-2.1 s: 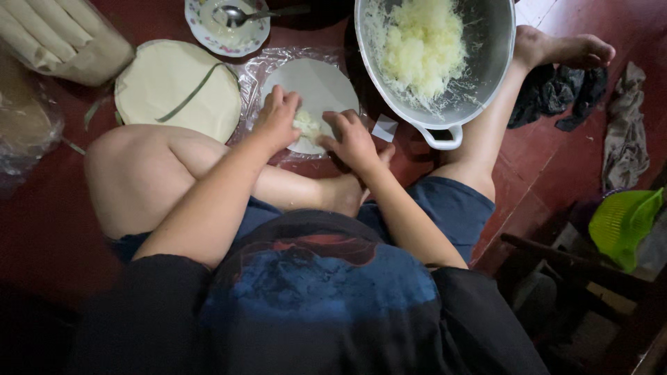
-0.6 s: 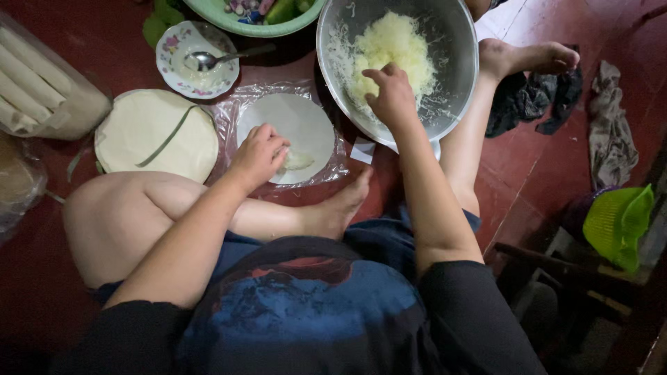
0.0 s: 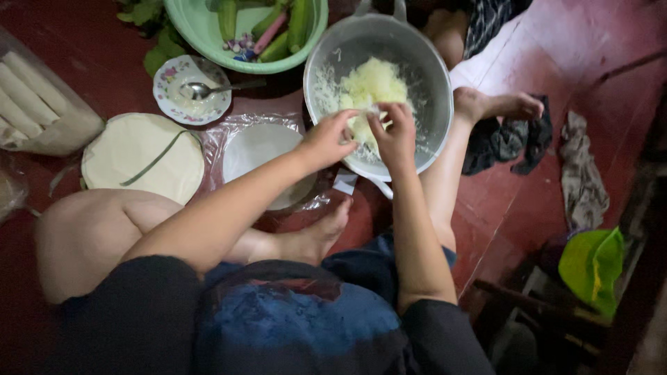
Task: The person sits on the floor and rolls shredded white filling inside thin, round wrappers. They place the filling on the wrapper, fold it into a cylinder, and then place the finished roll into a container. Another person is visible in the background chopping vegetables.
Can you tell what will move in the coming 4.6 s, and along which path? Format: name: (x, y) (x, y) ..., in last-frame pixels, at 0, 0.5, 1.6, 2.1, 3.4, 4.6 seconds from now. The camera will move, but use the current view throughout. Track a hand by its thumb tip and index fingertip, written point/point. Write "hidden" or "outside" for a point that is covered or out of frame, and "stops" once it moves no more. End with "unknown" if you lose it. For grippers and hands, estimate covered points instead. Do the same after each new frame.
portion of shredded white filling: hidden hidden (257, 191) (263, 183) (231, 186) (231, 186)
left hand: (356, 144)/(357, 114) (372, 132)/(370, 133) (247, 184)/(242, 179) (260, 181)/(262, 175) outside outside
right hand: (371, 117)/(379, 107) (407, 117)/(404, 110) (278, 181)/(280, 175) (273, 179)/(276, 176) (274, 174)/(269, 164) (280, 168)/(280, 159)

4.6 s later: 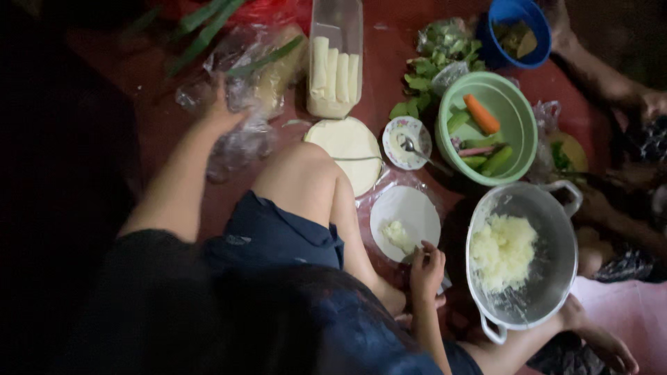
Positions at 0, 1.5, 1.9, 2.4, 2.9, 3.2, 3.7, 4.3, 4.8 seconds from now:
large crumpled clear plastic bag: (231, 120) (261, 53) outside outside outside outside (229, 26) (226, 91) (225, 114)
left hand: (251, 114)/(220, 75) (252, 17)/outside outside outside outside outside (243, 42)/(231, 28) (255, 98)/(246, 88) (430, 175)/(428, 168)
right hand: (420, 251)/(423, 245) (407, 254)/(409, 247) (407, 259)/(409, 254) (409, 259)/(413, 254) (408, 260)/(411, 255) (404, 255)/(407, 250) (404, 252)/(406, 247) (410, 272)/(415, 266) (411, 279)/(415, 270)

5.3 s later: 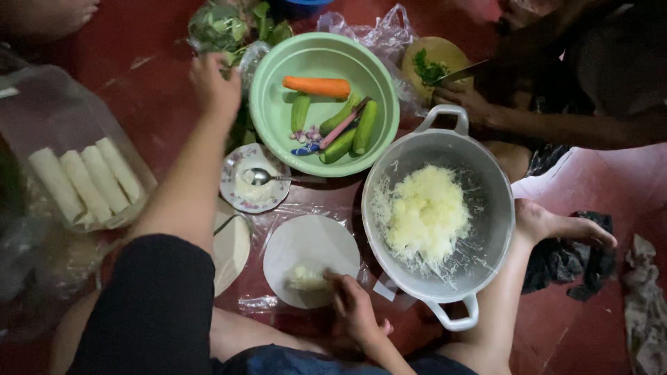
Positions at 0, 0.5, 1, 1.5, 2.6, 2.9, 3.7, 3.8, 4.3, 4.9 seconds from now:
small clear plastic bag: (251, 63) (216, 43) (363, 101) (298, 126) hidden hidden hidden hidden hidden hidden
left hand: (240, 75)/(227, 63) (198, 48)/(191, 45) (341, 81)/(324, 66) (281, 260)/(282, 248) (289, 294)/(293, 278) (292, 312)/(291, 284) (287, 296)/(291, 281) (287, 297)/(287, 280) (287, 303)/(290, 275) (288, 303)/(297, 281)
right hand: (336, 297)/(331, 282) (337, 298)/(331, 281) (337, 295)/(332, 282) (337, 287)/(335, 279) (315, 301)/(313, 287) (327, 297)/(324, 283) (318, 302)/(318, 287) (319, 298)/(320, 286) (302, 308)/(307, 282) (320, 295)/(312, 281)

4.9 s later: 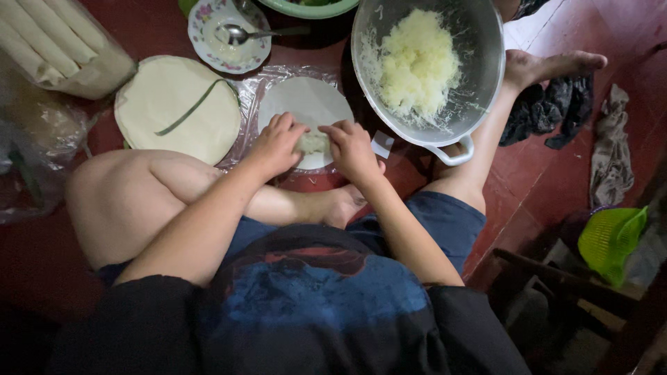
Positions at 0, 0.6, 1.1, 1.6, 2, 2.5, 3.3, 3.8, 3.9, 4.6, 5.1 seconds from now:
left hand: (298, 152)/(306, 131) (299, 161)/(304, 128) (298, 149)/(303, 135) (304, 135)/(302, 134) (301, 137)/(303, 125) (300, 142)/(298, 135) (316, 168)/(312, 132) (327, 170)/(316, 128) (328, 168)/(320, 128) (329, 164)/(334, 133) (326, 153)/(320, 123)
right hand: (330, 143)/(322, 130) (318, 166)/(317, 160) (315, 148)/(317, 144) (315, 151)/(311, 139) (316, 152)/(312, 141) (317, 143)/(316, 135) (320, 132)/(322, 127) (339, 135)/(338, 128) (345, 137)/(348, 130) (343, 134)/(348, 130) (339, 138)/(338, 129)

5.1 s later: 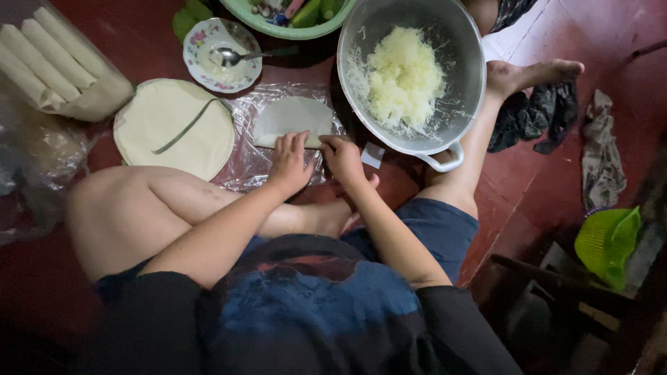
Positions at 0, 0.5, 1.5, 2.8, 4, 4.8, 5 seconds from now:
thin round wrapper: (295, 125) (287, 126) (309, 117) stops
left hand: (313, 161)/(305, 132) (266, 144)/(266, 148) (270, 83)/(258, 58) outside outside outside outside
right hand: (324, 145)/(323, 137) (315, 149)/(317, 141) (281, 17)/outside outside outside (409, 6)/(412, 6) (410, 6)/(414, 8)

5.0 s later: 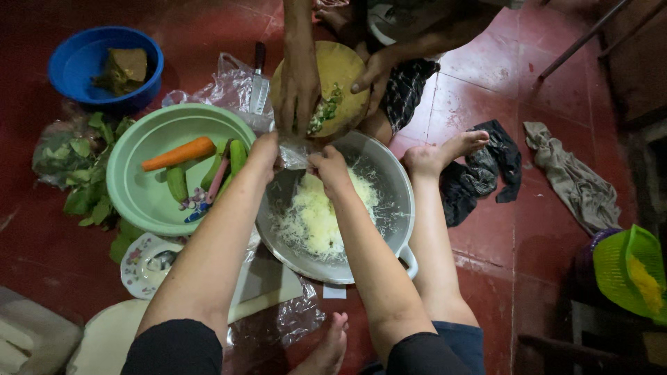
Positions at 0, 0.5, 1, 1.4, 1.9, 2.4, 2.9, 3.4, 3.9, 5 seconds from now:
small clear plastic bag: (295, 153) (296, 158) (301, 158) (302, 158) (304, 159) (306, 158) (306, 159) (307, 159) (307, 160) (134, 271)
left hand: (275, 131)/(286, 137) (274, 134)/(283, 137) (285, 139)/(284, 140) (285, 140)/(283, 139) (288, 140)/(289, 138) (289, 140)/(291, 138) (288, 140)/(288, 138) (289, 142)/(289, 139) (289, 144)/(291, 142) (120, 270)/(120, 254)
right hand: (310, 157)/(314, 156) (316, 155)/(318, 151) (319, 158)/(321, 155) (321, 158)/(321, 152) (321, 158)/(325, 150) (322, 160)/(326, 152) (322, 159)/(332, 147) (321, 160)/(331, 148) (320, 162)/(323, 153) (156, 274)/(144, 250)

